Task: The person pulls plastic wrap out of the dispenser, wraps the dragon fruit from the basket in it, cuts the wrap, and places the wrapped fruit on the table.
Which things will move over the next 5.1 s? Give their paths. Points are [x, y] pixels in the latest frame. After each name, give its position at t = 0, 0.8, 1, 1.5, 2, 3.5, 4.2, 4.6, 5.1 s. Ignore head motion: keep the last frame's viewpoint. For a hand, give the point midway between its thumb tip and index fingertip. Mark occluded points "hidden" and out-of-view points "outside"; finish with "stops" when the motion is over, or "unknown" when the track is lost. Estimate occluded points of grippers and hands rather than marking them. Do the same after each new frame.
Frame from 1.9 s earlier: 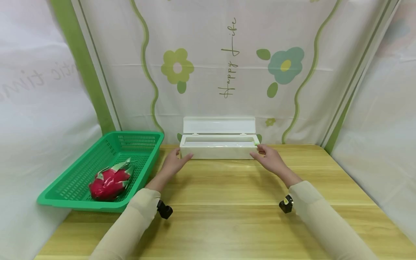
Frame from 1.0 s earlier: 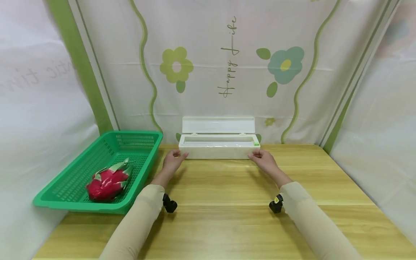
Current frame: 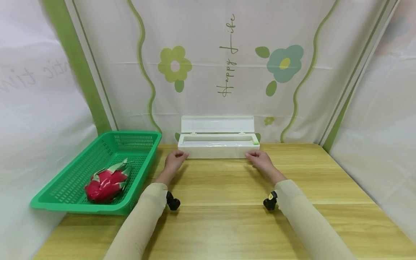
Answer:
right hand: [248, 155] [244, 157] [244, 158] [244, 158] [247, 158] [251, 157] [253, 153] [254, 150] [255, 148]

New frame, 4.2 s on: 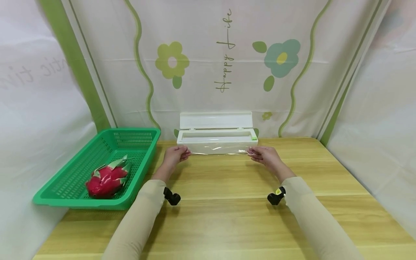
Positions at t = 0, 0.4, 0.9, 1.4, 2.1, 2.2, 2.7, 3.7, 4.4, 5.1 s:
clear plastic wrap sheet: [218, 148] [218, 147] [218, 146] [218, 144] [218, 141] stops
left hand: [186, 148] [186, 145] [185, 143] [184, 140] [182, 137] [182, 137] [180, 134] [177, 132] [173, 133] [170, 138]
right hand: [251, 148] [252, 145] [253, 143] [254, 141] [257, 137] [258, 136] [261, 133] [270, 130] [277, 132] [281, 138]

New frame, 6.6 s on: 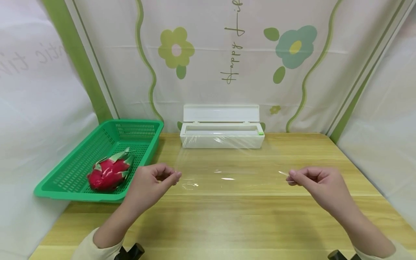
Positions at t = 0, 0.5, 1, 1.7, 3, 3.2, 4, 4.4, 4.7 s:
clear plastic wrap sheet: [228, 162] [226, 170] [225, 177] [224, 180] stops
left hand: [178, 179] [178, 193] [179, 205] [180, 212] [187, 203] [186, 203] [184, 202] [182, 198] [177, 191]
right hand: [292, 179] [287, 197] [281, 214] [275, 218] [262, 198] stops

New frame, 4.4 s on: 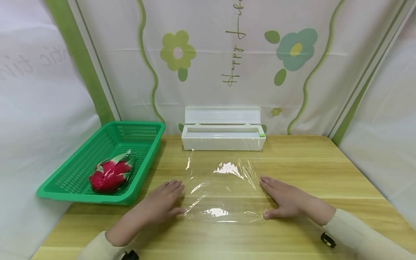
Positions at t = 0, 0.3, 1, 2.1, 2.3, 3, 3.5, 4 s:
left hand: [183, 200] [178, 192] [150, 166] [117, 161] [116, 167] [116, 174] stops

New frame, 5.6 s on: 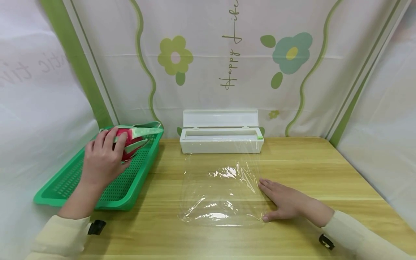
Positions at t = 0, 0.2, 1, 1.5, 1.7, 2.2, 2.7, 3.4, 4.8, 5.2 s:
red dragon fruit: [125, 144] [131, 142] [160, 144] [178, 145] [185, 147] [205, 153] [213, 159] [218, 162] [220, 165] [220, 165]
left hand: [123, 147] [130, 146] [157, 148] [177, 150] [185, 151] [206, 158] [216, 163] [220, 166] [225, 167] [227, 174]

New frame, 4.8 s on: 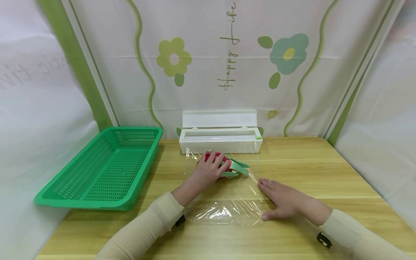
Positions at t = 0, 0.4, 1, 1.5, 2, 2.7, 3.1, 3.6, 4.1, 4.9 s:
left hand: [224, 167] [226, 173] [225, 175] [218, 173] [207, 179] [192, 204] [189, 217] [187, 221] [184, 221] [184, 215]

